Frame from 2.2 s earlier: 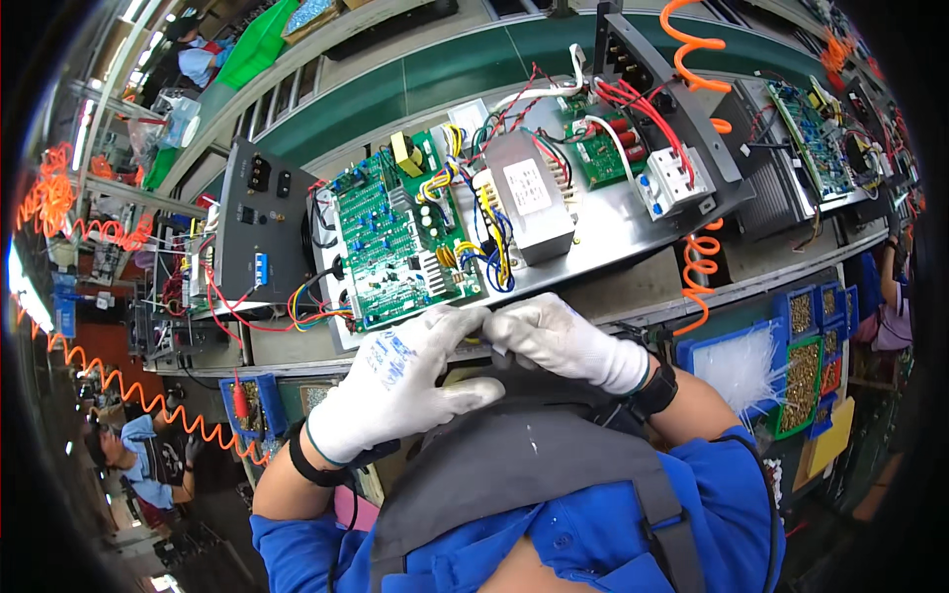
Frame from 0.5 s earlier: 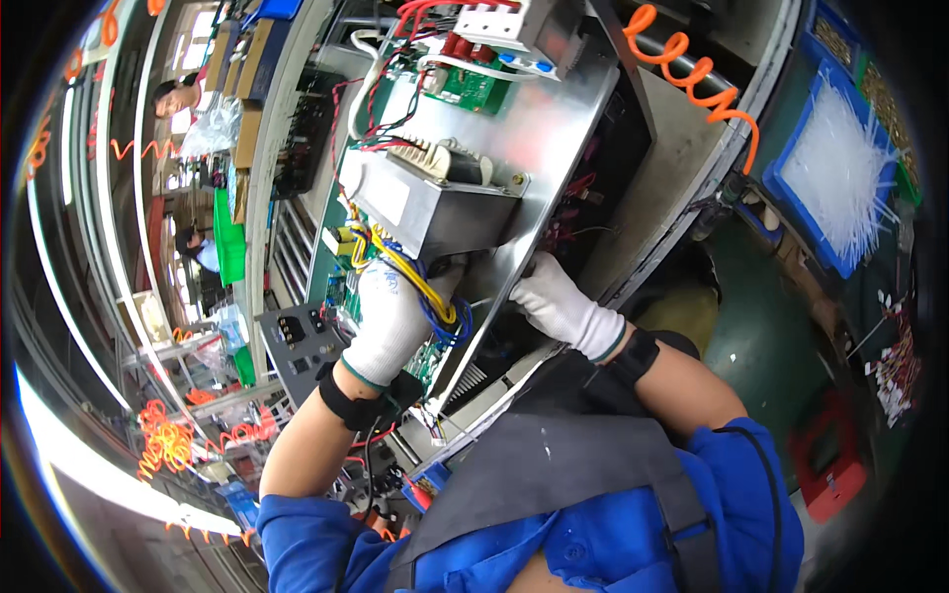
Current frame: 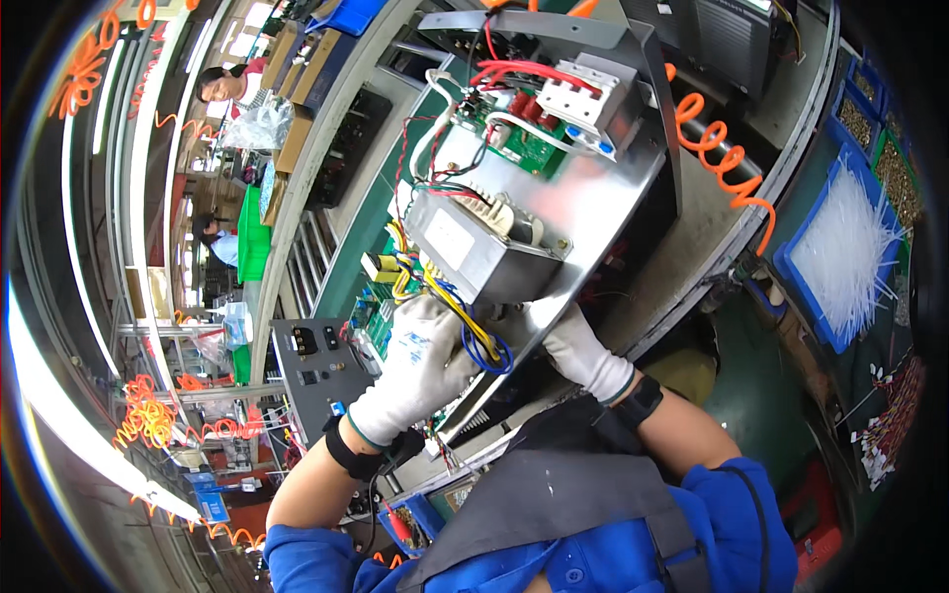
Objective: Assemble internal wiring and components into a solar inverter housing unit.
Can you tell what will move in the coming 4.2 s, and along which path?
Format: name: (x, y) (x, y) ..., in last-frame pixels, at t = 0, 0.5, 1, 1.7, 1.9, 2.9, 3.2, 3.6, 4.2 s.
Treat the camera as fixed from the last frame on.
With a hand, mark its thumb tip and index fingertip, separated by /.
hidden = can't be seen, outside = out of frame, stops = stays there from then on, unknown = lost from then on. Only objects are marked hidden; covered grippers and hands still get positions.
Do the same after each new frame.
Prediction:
twisted wire harness with white connector: hidden hidden hidden hidden (463, 292) (425, 295) (432, 248) hidden hidden
left hand: (478, 347)/(475, 318) (484, 356)/(488, 309) (476, 353)/(475, 318) (479, 342)/(477, 312) (447, 355)/(446, 312) (412, 304)/(413, 293) (394, 237)/(404, 224) (441, 235)/(446, 231) (422, 237)/(422, 230)
right hand: (517, 316)/(516, 297) (525, 313)/(518, 293) (511, 319)/(510, 301) (515, 319)/(513, 301) (522, 318)/(518, 303) (455, 317)/(437, 292) (493, 295)/(498, 289) (466, 247)/(469, 237) (429, 262)/(436, 254)

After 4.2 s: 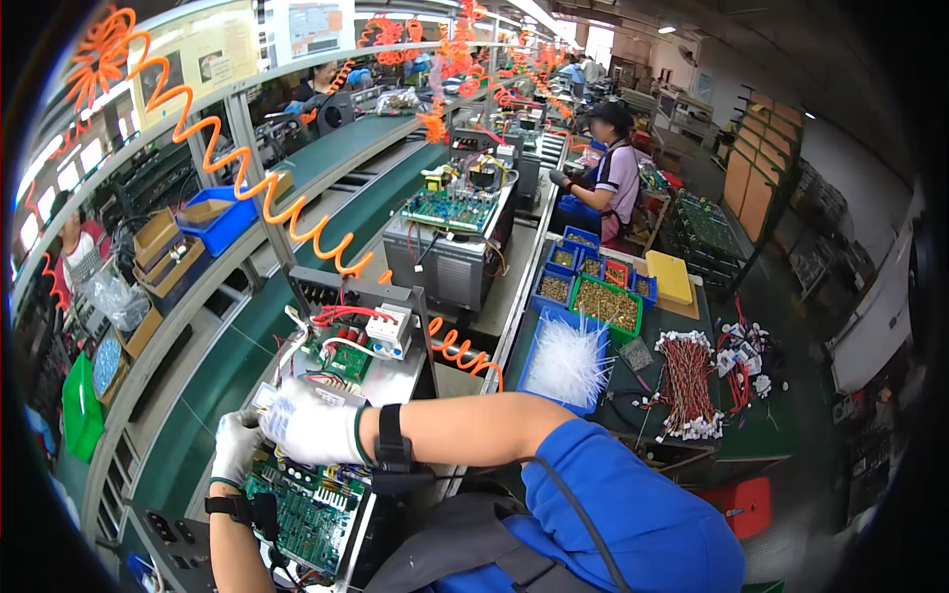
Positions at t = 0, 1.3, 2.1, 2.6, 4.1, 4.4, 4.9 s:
twisted wire harness with white connector: hidden (312, 437) (289, 462) (362, 475) hidden hidden hidden
left hand: (272, 428)/(270, 425) (299, 588)/(286, 575) outside (428, 512)/(421, 496) (357, 529)/(325, 553) (345, 538)/(323, 544) (347, 534)/(334, 534)
right hand: (294, 436)/(295, 433) (277, 427)/(278, 417) (289, 449)/(279, 431) (394, 497)/(381, 486) (376, 433)/(348, 444) (403, 445)/(394, 441) (426, 466)/(427, 464)

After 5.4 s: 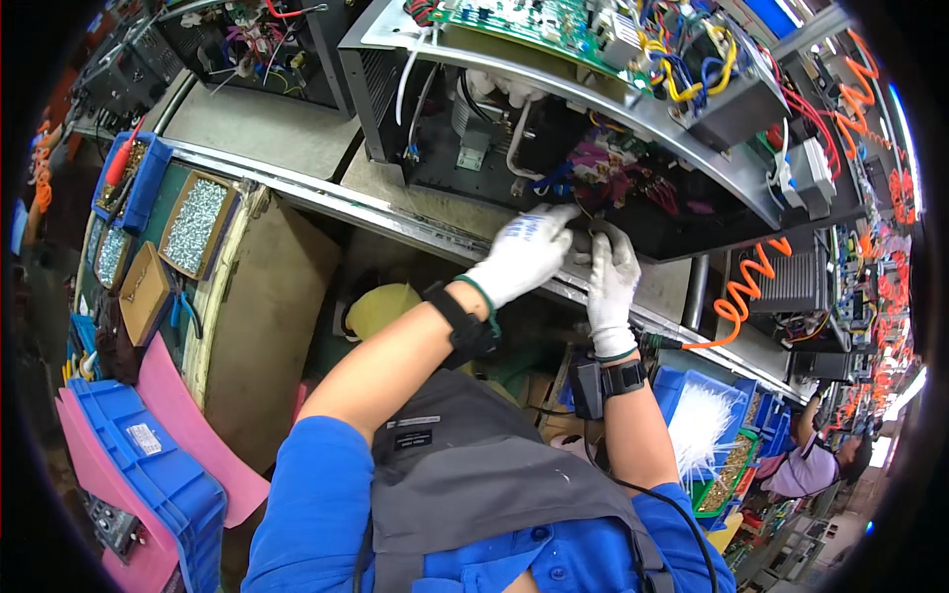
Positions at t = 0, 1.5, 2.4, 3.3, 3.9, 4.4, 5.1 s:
thin yellow ground wire: (584, 211) (601, 210) (594, 214) (580, 220) (577, 212) (575, 231) (557, 239)
left hand: (563, 233)/(567, 214) (605, 224)/(606, 219) (591, 238)/(591, 232) (534, 257)/(535, 259) (497, 311)/(504, 306) (514, 296)/(520, 289) (519, 297)/(519, 290)
right hand: (598, 234)/(593, 222) (609, 233)/(613, 224) (604, 231)/(607, 228) (586, 272)/(589, 266) (581, 230)/(595, 221) (570, 279)/(562, 283) (539, 299)/(534, 294)

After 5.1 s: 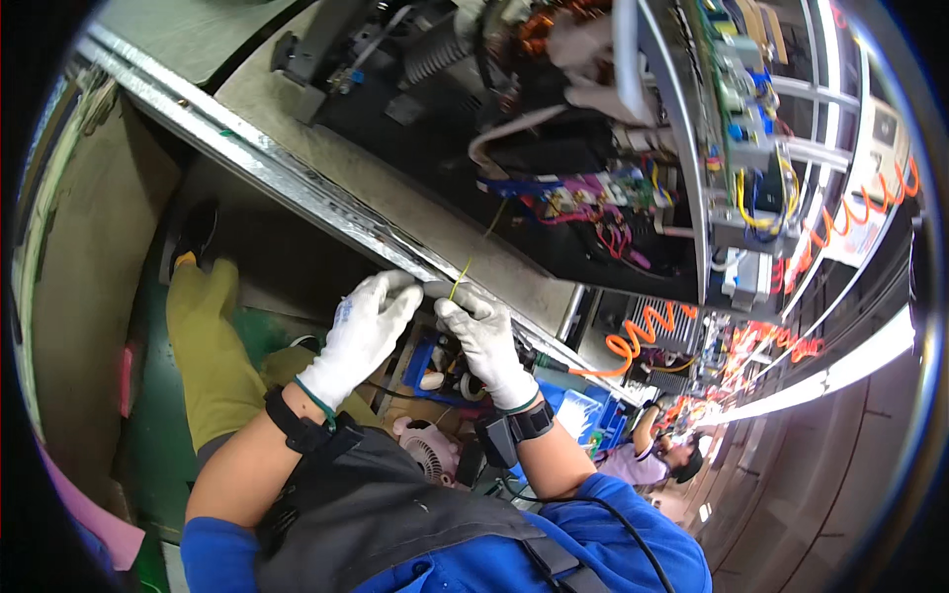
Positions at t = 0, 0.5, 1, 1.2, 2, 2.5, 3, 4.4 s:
thin yellow ground wire: (479, 243) (539, 222) (513, 216) (519, 213) (505, 215) (498, 222) (495, 218) (515, 225)
left hand: (413, 299)/(410, 287) (471, 352)/(472, 329) (280, 319)/(279, 310) (282, 317)/(282, 309) (300, 326)/(298, 316) (305, 322)/(304, 313) (309, 319)/(307, 310) (264, 266)/(269, 249)
right hand: (442, 309)/(432, 299) (525, 261)/(522, 264) (533, 242)/(532, 235) (535, 239)/(532, 239) (528, 241)/(527, 241) (524, 248)/(526, 245) (521, 243)/(525, 242) (387, 103)/(389, 85)

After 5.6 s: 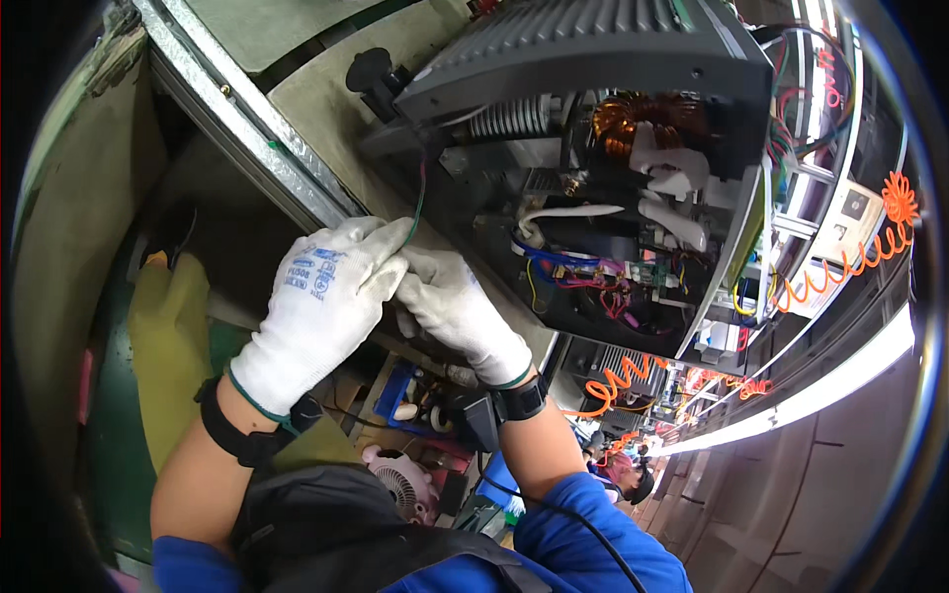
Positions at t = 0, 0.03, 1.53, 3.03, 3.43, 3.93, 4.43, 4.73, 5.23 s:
open solar inverter unit: (623, 200) (623, 200) (623, 200) (623, 200) (623, 200) (623, 200) (623, 212) (610, 234) (622, 205)
thin green and red wire lead: (421, 193) (421, 194) (450, 170) hidden hidden hidden hidden hidden hidden
left hand: (383, 263)/(385, 220) (383, 265)/(387, 221) (358, 256)/(365, 212) (646, 186)/(638, 141) (648, 177)/(624, 123) (579, 195)/(539, 159) (475, 103)/outside (478, 89)/(538, 4) (539, 77)/outside
right hand: (377, 267)/(369, 285) (379, 271)/(372, 286) (431, 182)/(433, 169) (614, 251)/(611, 246) (588, 273)/(608, 221) (702, 383)/(712, 370) (690, 366)/(683, 361) (685, 360)/(676, 355) (683, 352)/(691, 343)

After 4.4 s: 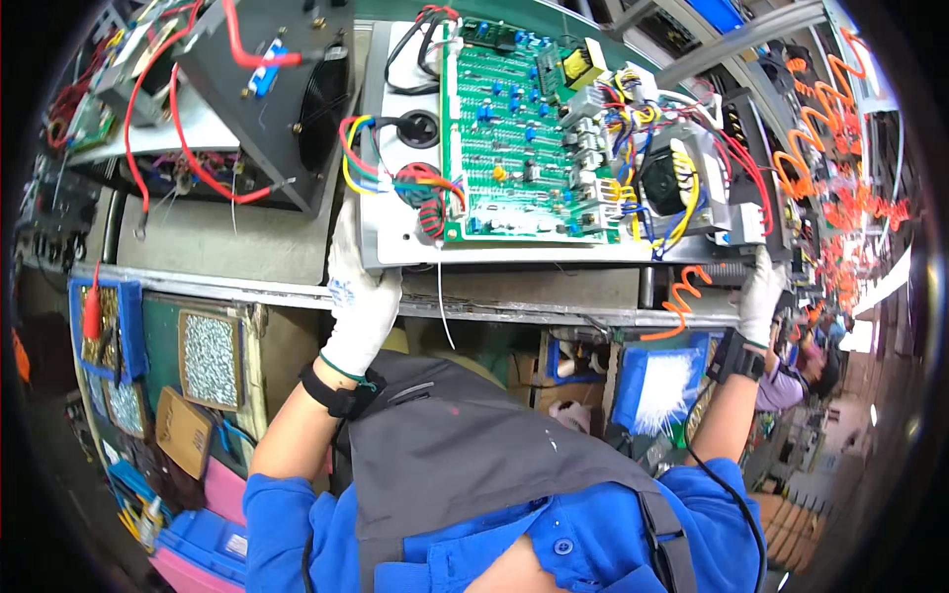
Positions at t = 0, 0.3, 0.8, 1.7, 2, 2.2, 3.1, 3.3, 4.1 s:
open solar inverter unit: (578, 170) (588, 190) (585, 158) (580, 179) (566, 182) (587, 177) (591, 164) (589, 165) (572, 184)
left hand: (390, 254)/(351, 195) (389, 240)/(363, 185) (396, 223)/(363, 162) (379, 248)/(351, 177) (381, 231)/(350, 167) (375, 206)/(362, 168) (378, 197)/(351, 159) (389, 238)/(337, 207) (395, 286)/(347, 250)
right hand: (760, 250)/(758, 245) (761, 242)/(757, 235) (765, 229)/(770, 215) (748, 250)/(752, 246) (756, 232)/(767, 230) (769, 215)/(771, 209) (793, 206)/(790, 199) (799, 214)/(797, 201) (806, 227)/(800, 216)

